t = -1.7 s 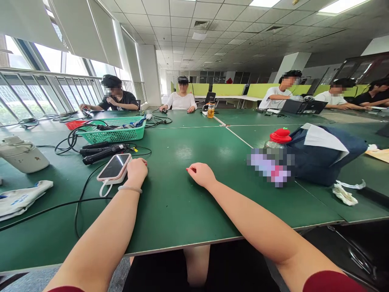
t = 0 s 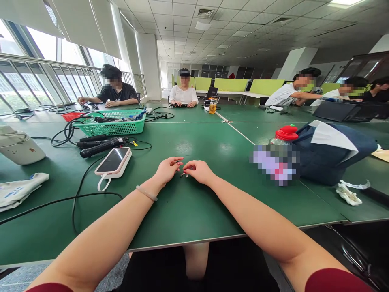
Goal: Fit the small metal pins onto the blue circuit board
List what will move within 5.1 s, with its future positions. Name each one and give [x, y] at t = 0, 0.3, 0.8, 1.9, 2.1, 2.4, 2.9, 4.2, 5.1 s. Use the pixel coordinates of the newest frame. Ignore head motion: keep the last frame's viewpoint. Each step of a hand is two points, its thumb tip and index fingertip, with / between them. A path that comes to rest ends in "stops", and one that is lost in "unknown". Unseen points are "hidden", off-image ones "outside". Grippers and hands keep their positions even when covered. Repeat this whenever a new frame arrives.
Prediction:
left hand: [182, 163]/[183, 159] [185, 167]/[186, 158] [184, 168]/[187, 158] [182, 168]/[185, 156] [178, 166]/[181, 161] [178, 166]/[180, 162] [181, 168]/[179, 164] [186, 172]/[183, 169] [179, 170]/[178, 166]
right hand: [184, 171]/[183, 170] [189, 164]/[186, 161] [188, 164]/[187, 160] [188, 167]/[185, 162] [187, 170]/[185, 172] [184, 173]/[184, 175] [192, 170]/[188, 171] [185, 167]/[185, 170] [183, 174]/[184, 175]

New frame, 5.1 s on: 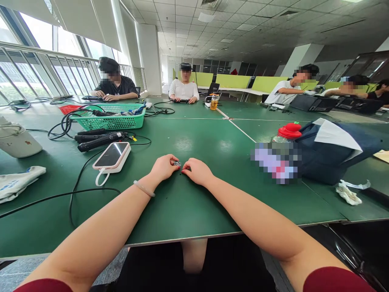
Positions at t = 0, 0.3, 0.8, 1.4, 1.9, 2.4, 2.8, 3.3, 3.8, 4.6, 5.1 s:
left hand: [179, 167]/[178, 162] [181, 168]/[180, 163] [186, 169]/[184, 165] [186, 168]/[183, 163] [186, 168]/[184, 164] [186, 168]/[183, 164] [179, 166]/[179, 161] [186, 162]/[184, 159] [187, 160]/[185, 158] [188, 167]/[186, 163] [187, 167]/[185, 163]
right hand: [182, 171]/[184, 172] [185, 166]/[185, 169] [186, 163]/[185, 166] [186, 162]/[187, 163] [185, 163]/[186, 163] [187, 160]/[188, 163] [180, 174]/[181, 174] [186, 160]/[185, 160] [187, 159]/[184, 158] [189, 166]/[188, 169] [187, 169]/[189, 170]

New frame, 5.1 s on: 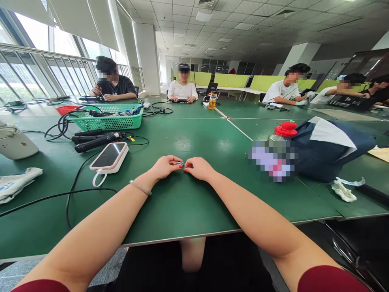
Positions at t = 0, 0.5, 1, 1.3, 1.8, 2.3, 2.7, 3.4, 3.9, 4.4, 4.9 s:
small blue circuit board: [181, 164] [180, 163] [180, 164] [179, 164] [179, 161] [165, 156] hidden hidden [179, 158] [180, 161] [177, 157]
left hand: [185, 167]/[183, 163] [184, 168]/[182, 163] [184, 169]/[181, 164] [185, 168]/[181, 163] [184, 163]/[184, 159] [167, 159]/[170, 155] [143, 158]/[146, 155] [150, 152]/[151, 152] [181, 156]/[184, 155] [178, 158]/[182, 159] [178, 156]/[182, 157]
right hand: [185, 169]/[186, 170] [190, 163]/[189, 166] [185, 162]/[183, 165] [185, 161]/[182, 163] [181, 164]/[183, 163] [182, 162]/[184, 163] [184, 163]/[185, 165] [183, 166]/[183, 167] [184, 170]/[182, 164] [183, 169]/[181, 167] [183, 163]/[182, 166]

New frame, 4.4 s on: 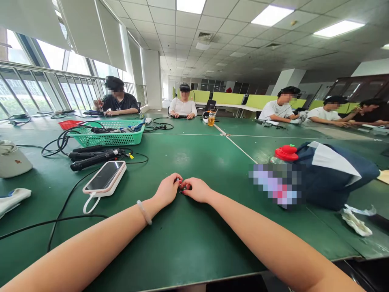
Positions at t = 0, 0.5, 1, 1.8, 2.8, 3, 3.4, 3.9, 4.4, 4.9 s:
small blue circuit board: [181, 183] [178, 179] [182, 181] [180, 184] [174, 178] [174, 180] [174, 179] [177, 184] [178, 182] [180, 185]
left hand: [179, 180]/[182, 181] [179, 178]/[182, 178] [182, 184]/[187, 178] [183, 188]/[186, 175] [176, 181]/[181, 176] [176, 182]/[181, 177] [178, 180]/[181, 176] [177, 181]/[182, 181] [181, 184]/[182, 180] [186, 189]/[185, 184]
right hand: [184, 192]/[182, 190] [183, 186]/[183, 189] [185, 182]/[185, 184] [184, 183]/[184, 185] [185, 188]/[178, 186] [185, 190]/[179, 192] [182, 192]/[179, 195] [183, 191]/[178, 194] [187, 184]/[185, 180] [184, 183]/[182, 178]

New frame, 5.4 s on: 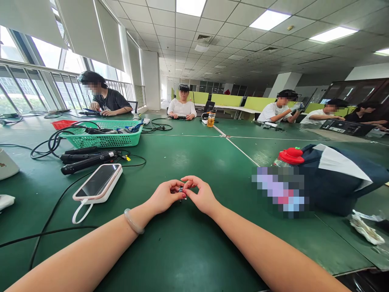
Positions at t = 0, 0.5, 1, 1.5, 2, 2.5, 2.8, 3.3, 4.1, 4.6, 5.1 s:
left hand: [186, 195]/[186, 189] [186, 194]/[186, 190] [187, 195]/[186, 190] [183, 192]/[184, 187] [180, 188]/[180, 185] [181, 189]/[180, 185] [181, 189]/[180, 186] [179, 189]/[180, 184] [180, 189]/[181, 185] [182, 191]/[182, 186] [186, 196]/[184, 192]
right hand: [185, 190]/[182, 181] [186, 191]/[182, 179] [186, 192]/[182, 179] [188, 188]/[183, 181] [184, 198]/[179, 196] [189, 191]/[184, 192] [188, 195]/[186, 195] [181, 198]/[181, 200] [185, 194]/[185, 198] [188, 187]/[186, 192] [184, 188]/[184, 192]

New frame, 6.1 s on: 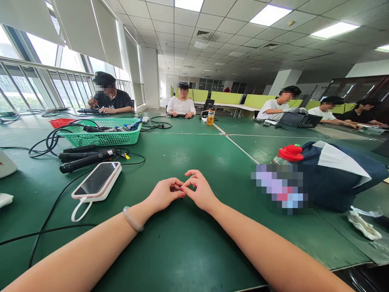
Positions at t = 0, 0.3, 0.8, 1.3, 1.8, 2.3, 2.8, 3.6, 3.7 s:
left hand: [185, 194]/[184, 190] [185, 195]/[184, 191] [185, 195]/[185, 190] [184, 195]/[185, 190] [185, 196]/[185, 191] [185, 194]/[185, 190] [183, 188]/[184, 184] [181, 183]/[180, 180] [181, 184]/[180, 180]
right hand: [182, 188]/[183, 190] [182, 189]/[184, 188] [183, 189]/[183, 188] [183, 188]/[183, 188] [182, 190]/[184, 189] [183, 188]/[180, 189] [187, 183]/[180, 181] [181, 196]/[180, 199] [182, 192]/[181, 195]

